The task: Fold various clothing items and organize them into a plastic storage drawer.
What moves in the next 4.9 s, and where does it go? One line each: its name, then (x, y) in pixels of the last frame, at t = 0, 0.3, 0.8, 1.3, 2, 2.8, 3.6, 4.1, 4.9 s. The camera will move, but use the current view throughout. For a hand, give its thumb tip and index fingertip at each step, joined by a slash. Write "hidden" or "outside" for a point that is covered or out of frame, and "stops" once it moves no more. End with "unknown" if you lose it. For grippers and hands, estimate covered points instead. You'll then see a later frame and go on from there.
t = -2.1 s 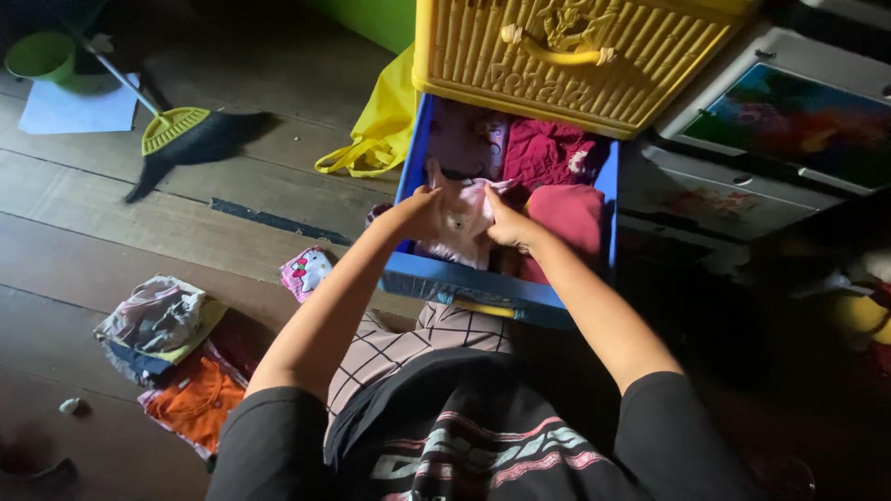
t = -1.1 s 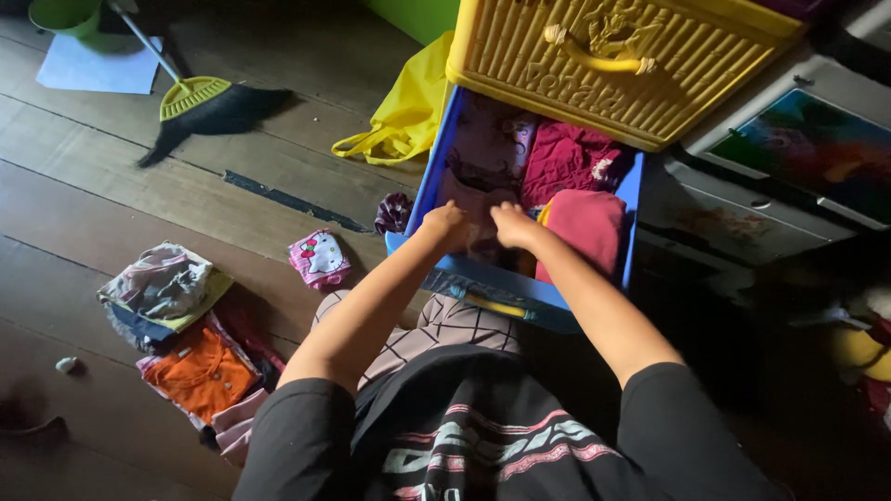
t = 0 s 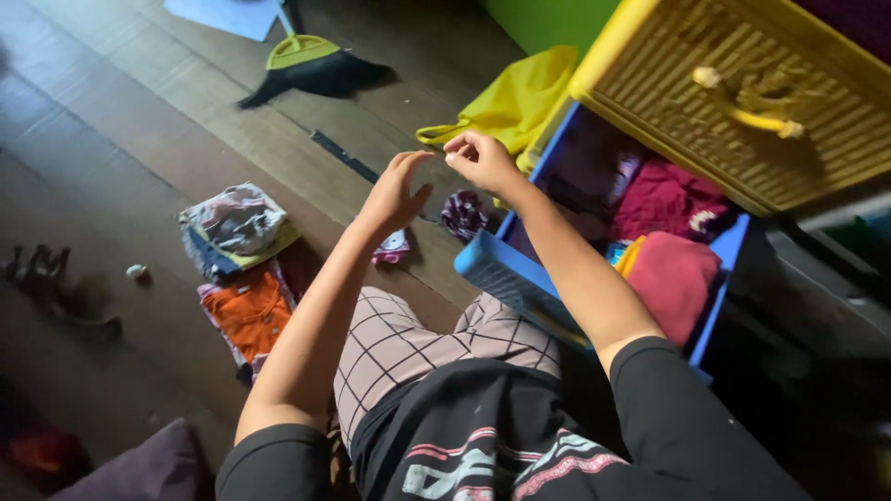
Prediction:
orange buttoned shirt: (251, 313) (251, 313) (251, 313) (251, 313) (251, 313) (292, 286) (285, 273) stops
pink polka-dot shirt: (207, 292) (207, 292) (207, 292) (207, 292) (207, 292) (207, 292) (207, 292) (226, 258) (228, 265)
folded navy and maroon clothes: (291, 285) (291, 285) (291, 285) (291, 285) (291, 285) (291, 285) (291, 285) (318, 281) (311, 291)
left hand: (430, 188)/(432, 155) (364, 191)/(351, 154) (281, 222)/(255, 195) (264, 244)/(237, 220) (286, 276)/(256, 266) (308, 305)/(277, 306) (313, 298)/(286, 318) (318, 295)/(308, 312) (316, 286)/(323, 296)
right hand: (449, 160)/(449, 151) (402, 174)/(401, 163) (337, 194)/(337, 182) (297, 221)/(297, 196) (307, 262)/(304, 246) (328, 270)/(328, 252) (319, 252)/(323, 239) (321, 255)/(321, 248) (331, 270)/(335, 262)

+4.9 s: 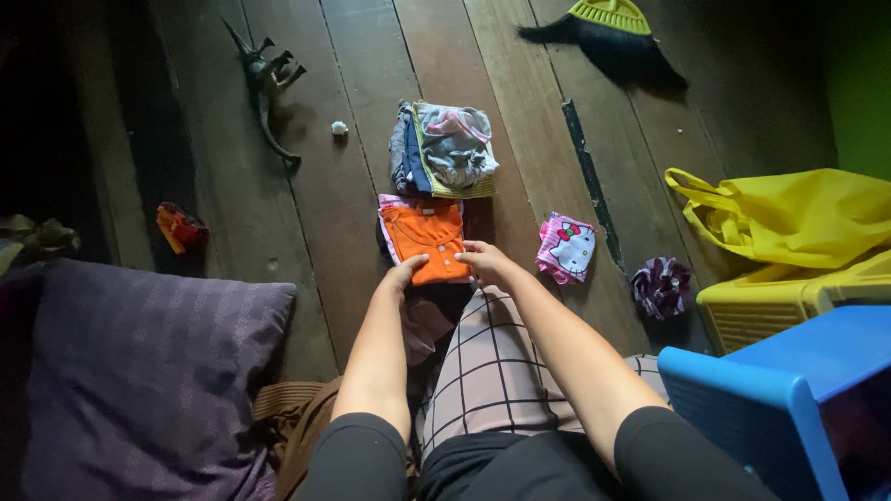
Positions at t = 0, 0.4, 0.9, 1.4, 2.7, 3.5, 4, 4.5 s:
orange buttoned shirt: (427, 242) (428, 241) (435, 233) (467, 229) outside outside outside outside
pink polka-dot shirt: (387, 206) (385, 210) (385, 216) (396, 186) (684, 142) outside outside outside
folded navy and maroon clothes: (443, 289) (444, 285) (449, 281) (476, 282) (696, 332) outside outside outside
left hand: (428, 256)/(423, 263) (428, 251)/(428, 265) (429, 238)/(440, 246) (444, 229)/(452, 233) (651, 200)/(648, 216) (845, 362)/(824, 375) outside (805, 476)/(785, 482)
right hand: (455, 256)/(459, 246) (451, 257)/(450, 245) (475, 230)/(461, 245) (505, 206)/(468, 219) (715, 266)/(691, 241) outside/(883, 428) outside outside

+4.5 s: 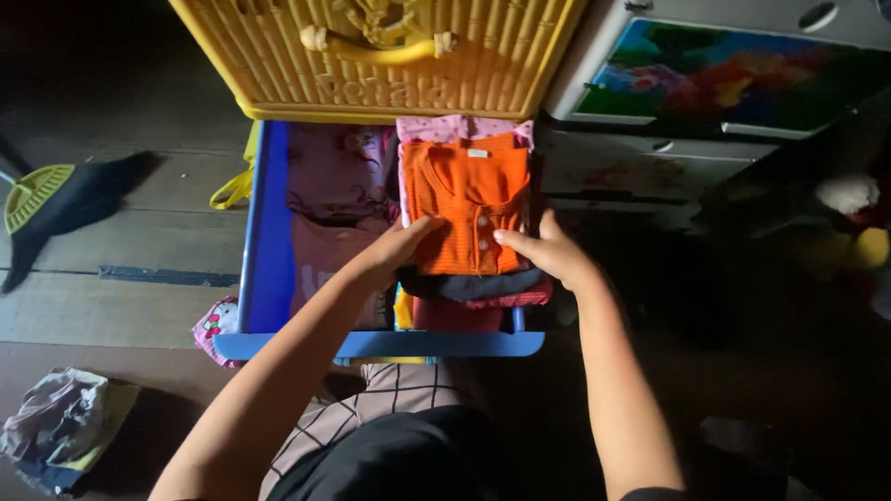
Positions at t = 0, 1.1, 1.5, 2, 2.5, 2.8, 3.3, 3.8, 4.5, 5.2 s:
orange buttoned shirt: (466, 206) (457, 198) (459, 195) (462, 197) (461, 192) (459, 195) (472, 196) (475, 197) (477, 190) (429, 185)
left hand: (429, 223)/(446, 229) (424, 213)/(405, 212) (424, 211)/(409, 197) (427, 197)/(426, 193) (427, 186)/(415, 164) (431, 189)/(413, 145) (435, 199)/(406, 142) (419, 155)/(414, 146) (450, 198)/(450, 171) (399, 200)/(393, 147)
right hand: (501, 234)/(524, 202) (501, 215)/(512, 196) (499, 239)/(502, 198) (504, 216)/(528, 171) (493, 200)/(491, 155) (487, 203)/(487, 154) (507, 198)/(532, 132) (521, 154)/(531, 141) (492, 191)/(495, 166) (461, 181)/(460, 142)

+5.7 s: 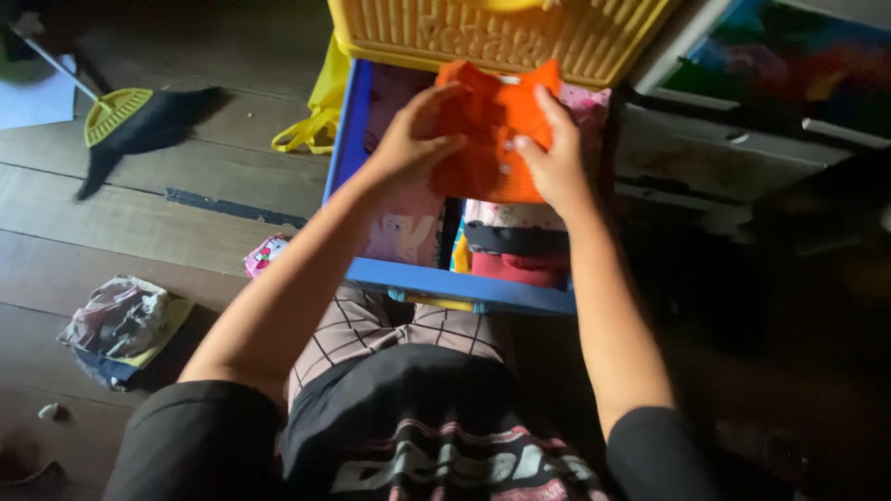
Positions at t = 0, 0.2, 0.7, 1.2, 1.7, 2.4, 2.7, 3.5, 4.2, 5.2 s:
orange buttoned shirt: (494, 135) (497, 148) (479, 152) (418, 173) (395, 203) (403, 210) (397, 208) (400, 216) (402, 236) (402, 236)
pink polka-dot shirt: (536, 210) (536, 210) (536, 210) (536, 210) (536, 210) (536, 210) (536, 210) (536, 210) (536, 210) (534, 169)
left hand: (459, 143)/(461, 88) (463, 154)/(473, 105) (443, 166)/(438, 110) (382, 186)/(388, 134) (375, 207)/(371, 162) (374, 226)/(367, 211) (381, 221)/(388, 205) (383, 222)/(385, 215) (442, 174)/(446, 159) (493, 190)/(475, 180)
right hand: (520, 139)/(540, 89) (542, 142)/(553, 99) (498, 164)/(518, 111) (443, 195)/(441, 146) (434, 224)/(431, 176) (439, 239)/(434, 204) (428, 233)/(415, 185) (429, 233)/(421, 201) (481, 156)/(483, 126) (554, 170)/(595, 134)

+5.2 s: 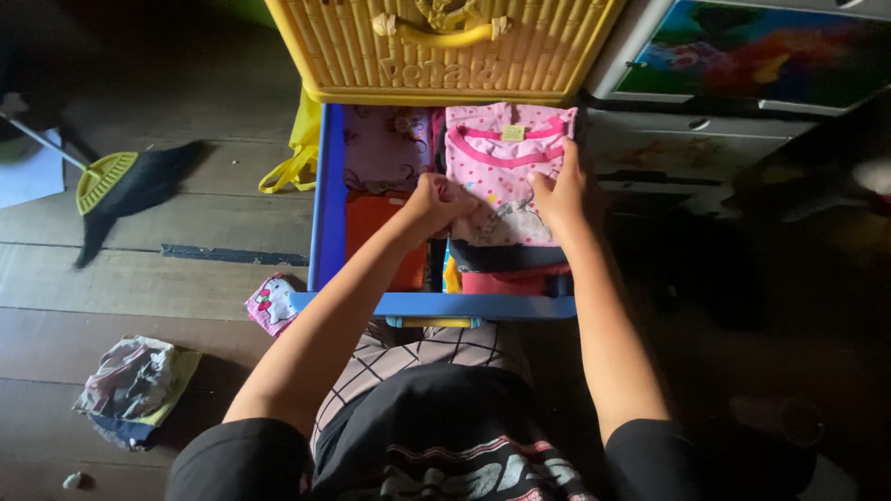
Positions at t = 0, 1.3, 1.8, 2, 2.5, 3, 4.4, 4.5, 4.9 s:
pink polka-dot shirt: (508, 177) (506, 172) (507, 176) (505, 178) (501, 185) (490, 183) (399, 172) (394, 190) (440, 183)
left hand: (476, 201)/(457, 193) (464, 173)/(461, 174) (468, 174)/(467, 164) (468, 174)/(470, 169) (462, 175)/(463, 157) (450, 168)/(454, 144) (345, 171)/(354, 158) (363, 179)/(372, 192) (393, 169)/(387, 144)
right hand: (531, 174)/(565, 137) (534, 179)/(543, 142) (545, 160)/(569, 138) (536, 167)/(565, 139) (530, 173)/(529, 153) (522, 178)/(542, 121) (445, 196)/(486, 128) (436, 205)/(481, 137) (496, 186)/(513, 154)

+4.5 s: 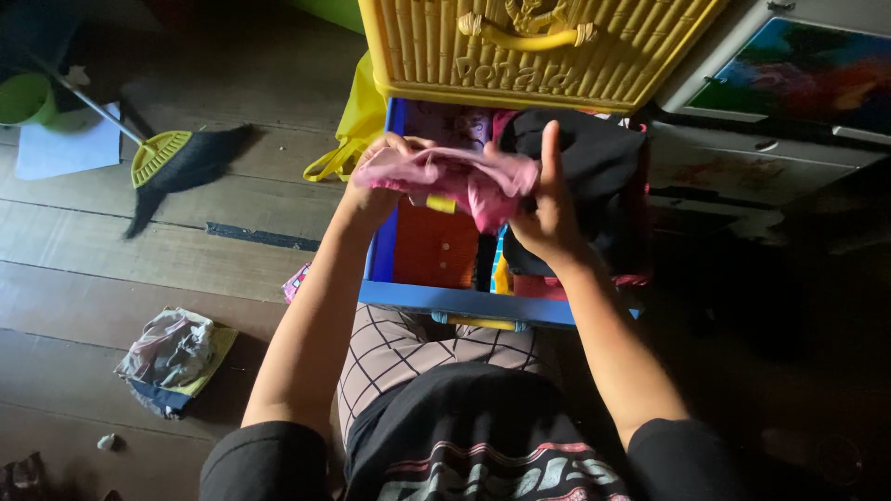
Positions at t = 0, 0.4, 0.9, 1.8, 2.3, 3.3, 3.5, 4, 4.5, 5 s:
pink polka-dot shirt: (450, 178) (495, 173) (566, 187) (545, 183) (558, 166) (558, 166) (554, 169) (553, 161) (549, 171) (548, 170)
left hand: (415, 165)/(421, 179) (447, 156)/(442, 131) (519, 176)/(523, 163) (479, 152)/(498, 158) (520, 149)/(529, 148) (513, 194)/(519, 161) (508, 199)/(513, 168) (558, 197)/(553, 154) (518, 178)/(482, 160) (509, 162)/(511, 173)
right hand: (497, 195)/(555, 128) (555, 180)/(578, 148) (613, 168)/(614, 151) (580, 189)/(578, 168) (591, 130)/(589, 138) (609, 185)/(596, 164) (602, 193)/(598, 162) (567, 174)/(583, 139) (569, 175)/(618, 140) (583, 164)/(605, 174)

